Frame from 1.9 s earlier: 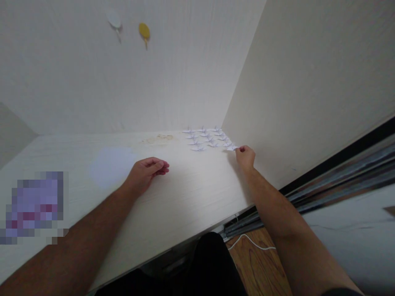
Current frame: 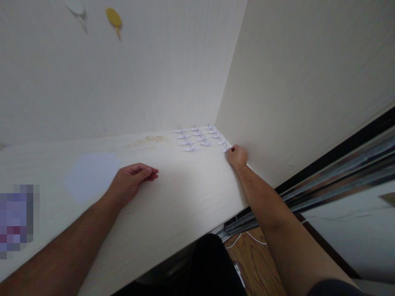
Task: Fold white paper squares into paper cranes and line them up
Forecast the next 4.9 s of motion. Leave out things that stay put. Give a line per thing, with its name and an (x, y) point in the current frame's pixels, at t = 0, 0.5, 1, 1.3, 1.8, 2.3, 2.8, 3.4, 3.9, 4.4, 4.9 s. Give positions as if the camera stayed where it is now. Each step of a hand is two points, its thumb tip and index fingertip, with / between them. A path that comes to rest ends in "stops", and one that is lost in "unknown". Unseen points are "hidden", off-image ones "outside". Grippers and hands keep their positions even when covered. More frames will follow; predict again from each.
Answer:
white paper square: (93, 175) (93, 175) (93, 175) (93, 175) (93, 175) (93, 175) (93, 175) (93, 175) (95, 167) (73, 171) (115, 160)
left hand: (153, 170)/(154, 172) (154, 170)/(154, 171) (154, 170)/(154, 171) (154, 169)/(154, 172) (153, 171)/(154, 174) (145, 169)/(146, 172) (105, 167)/(87, 160) (109, 172)/(80, 161) (88, 169)/(79, 161) (65, 173)/(53, 167) (109, 165)/(105, 165)
right hand: (231, 149)/(231, 151) (231, 150)/(231, 150) (231, 150)/(231, 151) (230, 150)/(231, 151) (195, 151)/(196, 156) (158, 155)/(162, 159) (161, 153)/(164, 157) (159, 153)/(163, 157) (159, 154)/(163, 158) (159, 154)/(162, 158) (152, 154)/(155, 158)

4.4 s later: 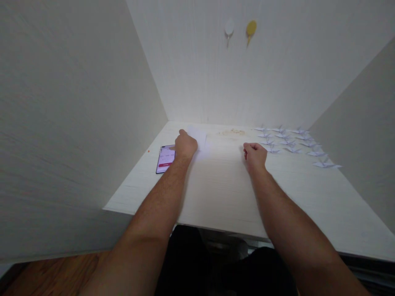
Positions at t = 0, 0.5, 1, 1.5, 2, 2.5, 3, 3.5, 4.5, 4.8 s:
white paper square: (197, 140) (221, 139) (229, 148) (228, 150) (226, 146) (222, 142) (229, 142) (229, 147) (227, 155) (227, 155)
left hand: (191, 140)/(187, 135) (212, 142)/(210, 141) (221, 147)/(217, 148) (221, 146)/(217, 148) (219, 144)/(214, 147) (215, 141)/(212, 142) (221, 145)/(219, 144) (226, 148)/(222, 142) (229, 151)/(227, 145) (229, 151)/(227, 146)
right hand: (244, 144)/(246, 148) (241, 142)/(241, 146) (233, 146)/(234, 149) (232, 148)/(238, 153) (240, 141)/(238, 148) (230, 154)/(231, 143) (236, 144)/(240, 146) (233, 146)/(237, 147) (230, 148)/(234, 142) (230, 149)/(234, 142)

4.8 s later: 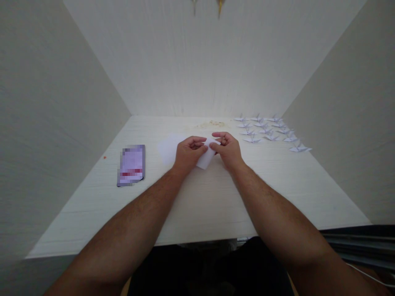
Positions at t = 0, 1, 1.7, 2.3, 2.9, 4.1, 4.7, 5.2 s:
white paper square: (207, 153) (205, 156) (204, 155) (204, 154) (204, 153) (197, 147) stops
left hand: (209, 147)/(206, 141) (207, 146)/(204, 146) (206, 144)/(203, 145) (205, 143)/(201, 145) (203, 141)/(200, 144) (193, 137)/(190, 139) (190, 136)/(187, 140) (190, 136)/(187, 140)
right hand: (210, 144)/(213, 136) (206, 148)/(209, 138) (206, 146)/(211, 141) (210, 141)/(215, 148) (207, 144)/(212, 150) (202, 154)/(206, 156) (203, 153)/(208, 164) (201, 153)/(206, 163)

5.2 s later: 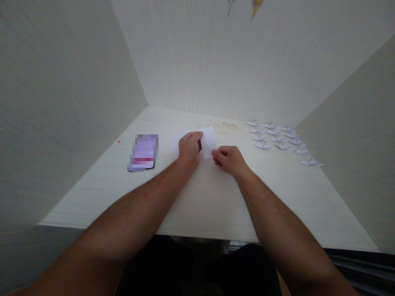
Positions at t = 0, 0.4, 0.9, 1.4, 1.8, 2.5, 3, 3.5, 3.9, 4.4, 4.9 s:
white paper square: (209, 142) (213, 143) (209, 147) (208, 148) (209, 146) (216, 144) (218, 144) (217, 147) stops
left hand: (204, 133)/(200, 136) (213, 131)/(213, 139) (221, 143)/(217, 143) (200, 124)/(200, 128) (211, 134)/(206, 135) (217, 142)/(216, 144) (219, 147)/(219, 142) (216, 141)/(216, 140) (218, 145)/(215, 145) stops
right hand: (211, 150)/(215, 161) (217, 145)/(218, 157) (214, 148)/(219, 159) (214, 152)/(218, 161) (218, 150)/(213, 145) (220, 142)/(222, 144) (224, 141)/(227, 143) (220, 145)/(222, 147) stops

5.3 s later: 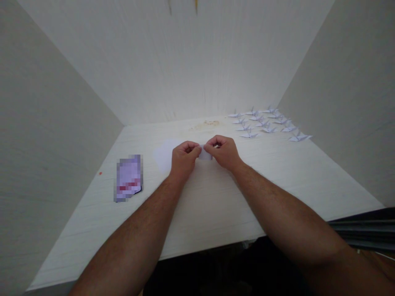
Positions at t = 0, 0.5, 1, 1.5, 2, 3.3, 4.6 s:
white paper square: (204, 153) (203, 148) (202, 149) (200, 148) (202, 148) (200, 144) (198, 151)
left hand: (201, 147)/(200, 149) (199, 145)/(197, 147) (197, 144)/(195, 146) (196, 143)/(194, 144) (198, 145)/(196, 146) (194, 142)/(192, 144) (198, 142)/(198, 145)
right hand: (205, 146)/(207, 149) (202, 146)/(206, 141) (203, 145)/(208, 144) (203, 144)/(209, 146) (205, 142)/(210, 147) (205, 147)/(207, 152) (206, 152)/(208, 157)

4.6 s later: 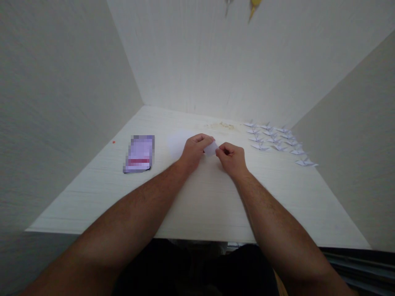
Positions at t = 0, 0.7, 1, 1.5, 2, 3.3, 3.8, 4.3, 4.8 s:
left hand: (214, 140)/(212, 142) (215, 144)/(214, 146) (213, 141)/(211, 144) (217, 146)/(214, 145) (217, 144)/(213, 147) (217, 142)/(216, 139) (218, 144)/(215, 140) (213, 142)/(215, 141) (212, 148)/(216, 144)
right hand: (218, 151)/(218, 156) (216, 148)/(222, 159) (213, 147)/(223, 159) (216, 148)/(216, 154) (221, 145)/(221, 150) (220, 142)/(225, 144) (213, 149)/(220, 143) (222, 144)/(222, 146) (227, 140)/(227, 143)

